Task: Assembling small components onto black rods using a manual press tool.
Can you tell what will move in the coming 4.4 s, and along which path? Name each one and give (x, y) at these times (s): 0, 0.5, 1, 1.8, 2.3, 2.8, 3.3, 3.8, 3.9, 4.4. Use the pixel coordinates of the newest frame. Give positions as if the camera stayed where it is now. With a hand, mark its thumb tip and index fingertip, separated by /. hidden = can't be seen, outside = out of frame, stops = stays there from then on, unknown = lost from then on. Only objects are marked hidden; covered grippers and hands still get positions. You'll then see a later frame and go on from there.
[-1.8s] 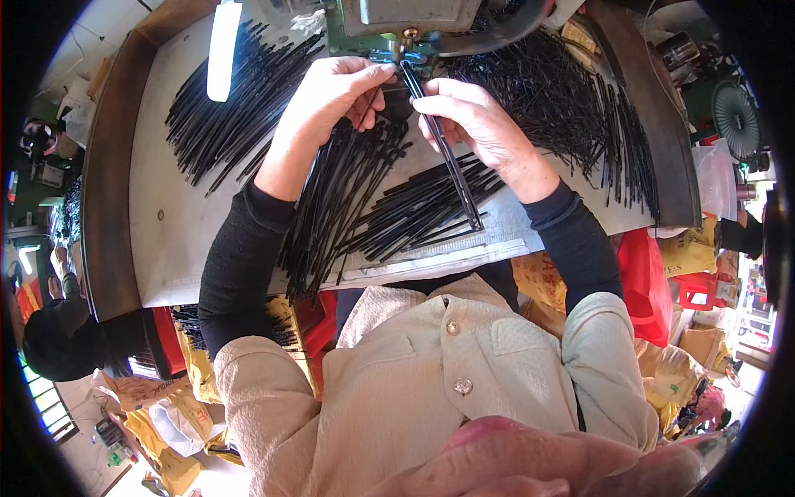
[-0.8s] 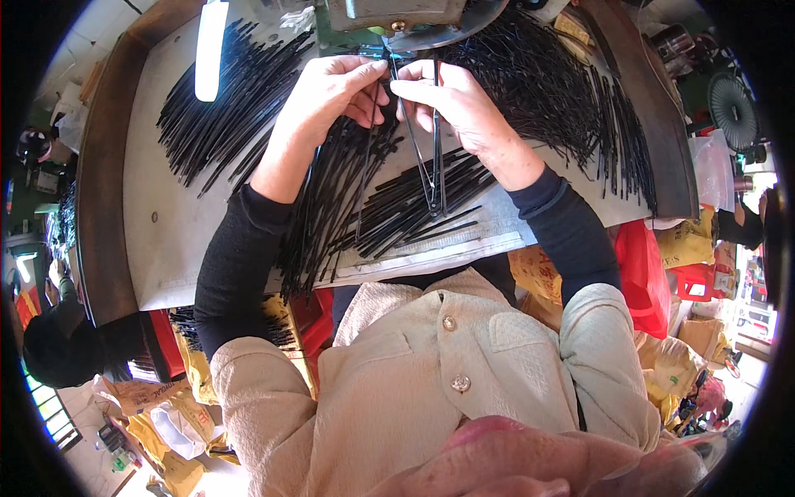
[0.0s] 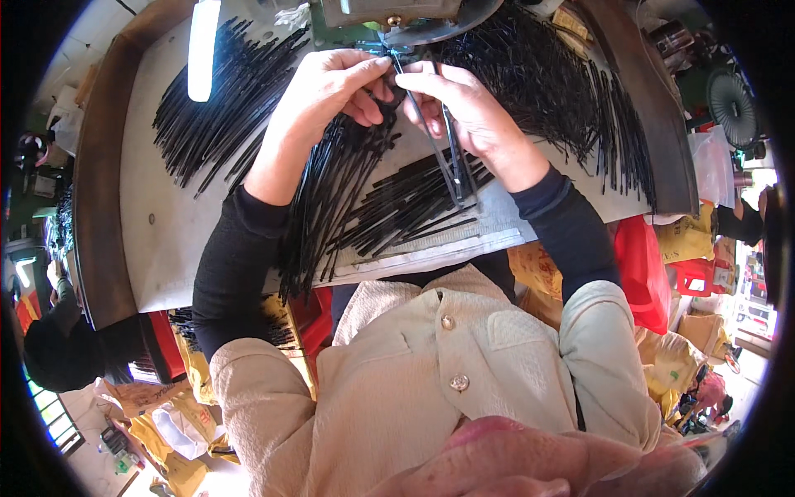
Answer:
folding black umbrella rib assembly: (445, 137) (523, 134) hidden hidden hidden hidden hidden hidden hidden hidden
black channel rod: hidden hidden hidden (414, 145) (402, 132) (387, 125) (376, 106) (357, 105) (356, 105) (347, 91)
small black link with wire: hidden hidden hidden hidden hidden (494, 119) (429, 96) (424, 90) (424, 90) (410, 71)
left hand: (389, 60)/(389, 77) (420, 117)/(413, 120) (425, 165)/(415, 155) (419, 152)/(408, 140) (413, 130)/(413, 115) (393, 114)/(406, 109) (390, 88)/(389, 98) (384, 81)/(385, 90) (385, 81)/(384, 90) (375, 65)/(379, 73)
right hand: (409, 79)/(401, 89) (508, 121)/(501, 128) (568, 117)/(566, 98) (521, 116)/(525, 111) (519, 114)/(522, 108) (510, 117)/(501, 105) (449, 110)/(434, 101) (440, 100)/(423, 92) (438, 99)/(423, 92) (429, 84)/(415, 79)

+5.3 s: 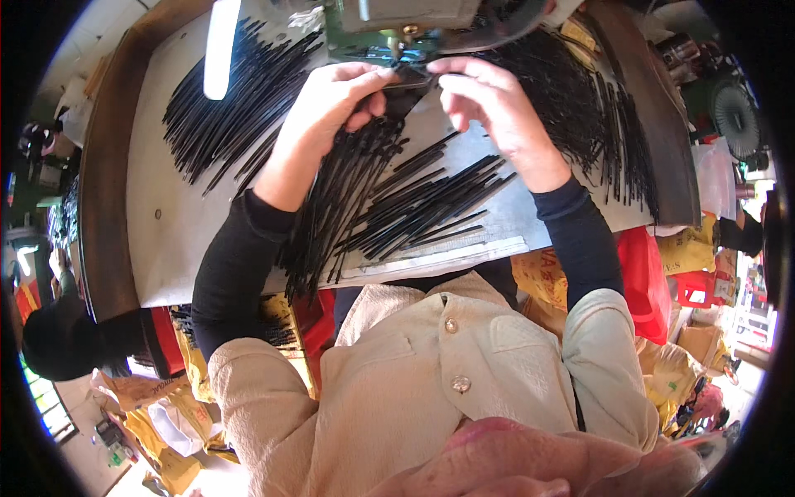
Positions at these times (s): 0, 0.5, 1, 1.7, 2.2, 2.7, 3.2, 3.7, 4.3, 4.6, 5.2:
black channel rod: (360, 97) (449, 118) (466, 118) (482, 133) (462, 146) (460, 143) (460, 143) (432, 146) (409, 92) (409, 58) (407, 56)
small black link with wire: (426, 70) (448, 83) (453, 78) (441, 85) (414, 89) (413, 81) (414, 85) (389, 122) hidden hidden hidden
long black rib rod: hidden hidden (294, 156) (287, 146) (335, 131) (342, 120) (344, 123) (341, 127) (360, 135) (357, 75) (364, 69)
left hand: (393, 72)/(398, 80) (379, 95)/(374, 93) (316, 114)/(308, 103) (321, 109)/(309, 102) (378, 88)/(367, 89) (382, 84)/(373, 87) (384, 86)/(377, 91) (390, 87)/(388, 96) (400, 110)/(391, 121) (368, 68)/(366, 86) (369, 64)/(371, 80)
right hand: (456, 79)/(436, 74) (473, 61)/(452, 62) (475, 63)/(453, 64) (457, 78)/(436, 84) (423, 101)/(405, 98) (425, 95)/(404, 94) (423, 98)/(405, 95) (405, 135)/(392, 136) (442, 81)/(425, 86) (462, 55)/(442, 50) (466, 52)/(445, 48)

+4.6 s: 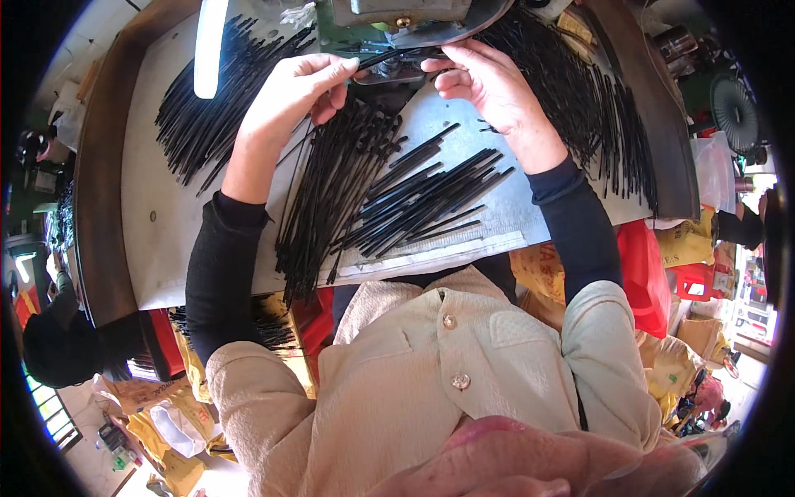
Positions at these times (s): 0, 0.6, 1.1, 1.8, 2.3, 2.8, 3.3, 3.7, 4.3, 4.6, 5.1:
black channel rod: (400, 52) (399, 50) (408, 97) (438, 141) (431, 150) (426, 148) (425, 140) (425, 139) (437, 144) stops
long black rib rod: (348, 71) (354, 64) (386, 98) hidden hidden hidden hidden hidden hidden hidden hidden
thin black rod: hidden hidden hidden (288, 154) (285, 143) (324, 117) (335, 107) (334, 112) (368, 129) (371, 158) (359, 149)
left hand: (359, 63)/(357, 81) (360, 59)/(362, 75) (384, 93)/(379, 108) (320, 96)/(311, 89) (324, 88)/(321, 86) (365, 73)/(378, 60) (376, 61)/(385, 49) (378, 58)/(383, 54) (384, 64)/(390, 68) (389, 69)/(396, 74) (383, 63)/(397, 71)
right hand: (454, 48)/(434, 42) (458, 45)/(437, 41) (417, 103)/(413, 84) (420, 123)/(409, 116) (414, 133)/(400, 122) (413, 125)/(394, 112) (416, 107)/(399, 98) (415, 107)/(399, 104) (415, 91)/(408, 98) (411, 89)/(402, 93) (409, 85)/(402, 90)

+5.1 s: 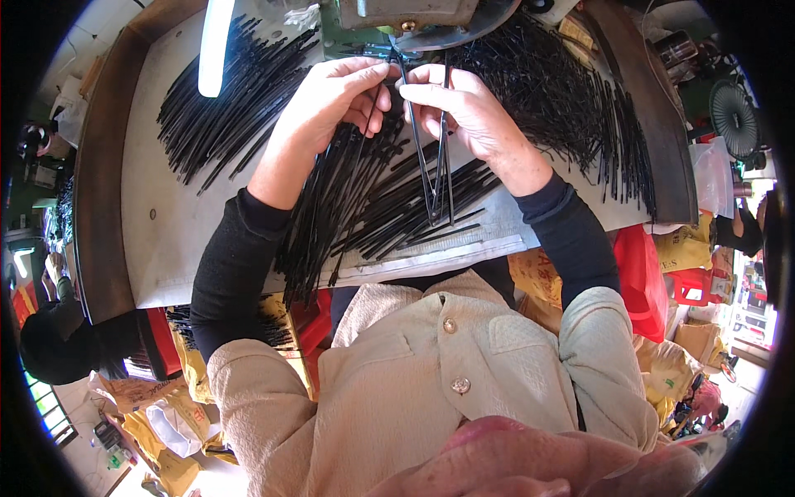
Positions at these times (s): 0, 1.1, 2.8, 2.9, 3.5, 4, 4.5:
black channel rod: (440, 149) (437, 142) (443, 143) (443, 143) (444, 143) (453, 145) (458, 137)
thin black rod: (360, 152) (372, 148) (360, 147) (359, 148) (354, 145) (354, 151) (438, 161)
right hand: (412, 88)/(404, 93) (405, 89)/(402, 94) (406, 88)/(402, 93) (404, 87)/(401, 92) (406, 82)/(403, 89) (411, 84)/(409, 95) (425, 107)/(421, 116)

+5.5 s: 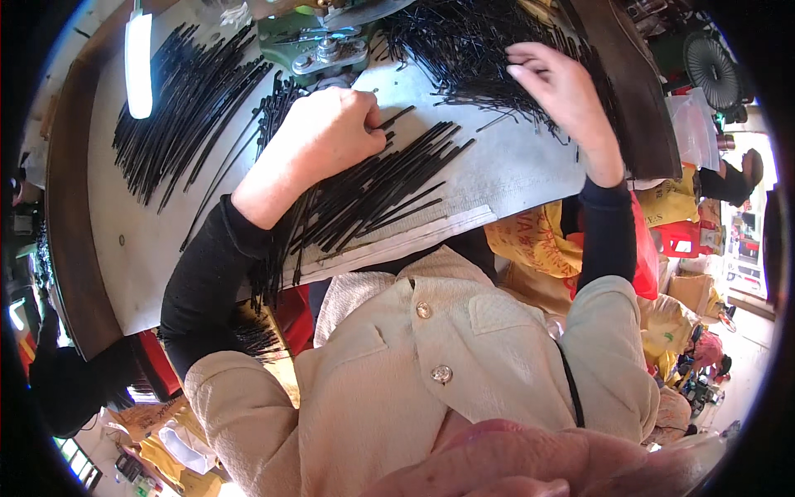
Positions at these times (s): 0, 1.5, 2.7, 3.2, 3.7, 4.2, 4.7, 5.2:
black channel rod: (375, 129) (356, 120) (359, 103) (356, 103) (319, 67) (316, 64) (308, 59) (310, 61)
small black link with wire: hidden (421, 80) (383, 70) (361, 57) (366, 107) (359, 96) (349, 85) (352, 87)
left hand: (373, 131)/(364, 121) (367, 116)/(369, 97) (360, 88)/(368, 86) (362, 87)/(364, 94) (301, 55)/(317, 50) (293, 54)/(307, 48) (281, 53)/(296, 46) (283, 54)/(296, 47)
right hand: (513, 68)/(512, 51) (434, 80)/(431, 75) (392, 76)/(383, 75) (367, 61)/(362, 69) (373, 106)/(369, 110) (365, 105)/(364, 111) (357, 95)/(354, 101) (356, 91)/(355, 99)

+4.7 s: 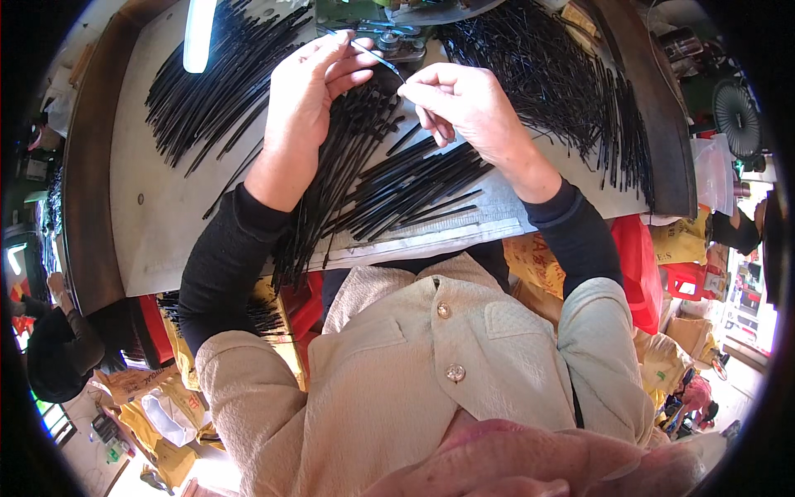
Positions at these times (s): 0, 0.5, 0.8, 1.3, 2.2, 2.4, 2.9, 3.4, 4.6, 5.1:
black channel rod: (364, 50) (367, 52) (368, 55) (374, 60) (394, 85) (378, 88) (368, 76) (370, 84) (356, 61) (349, 65)
small black link with wire: (404, 82) (406, 84) (407, 86) (408, 87) (395, 137) (392, 152) (413, 73) (404, 58) (400, 42) (400, 43)
left hand: (340, 39)/(354, 35) (342, 40)/(354, 36) (343, 42)/(357, 37) (355, 45)/(366, 45) (389, 67)/(402, 68) (391, 66)/(403, 69) (383, 57)/(388, 60) (390, 65)/(389, 80) (369, 45)/(372, 58) (366, 43)/(371, 53)
right hand: (411, 93)/(405, 98) (410, 89)/(407, 96) (413, 87)/(410, 94) (413, 89)/(410, 96) (408, 144)/(409, 148) (403, 157)/(405, 162) (426, 75)/(420, 83) (414, 61)/(410, 74) (413, 50)/(404, 61) (412, 51)/(404, 59)

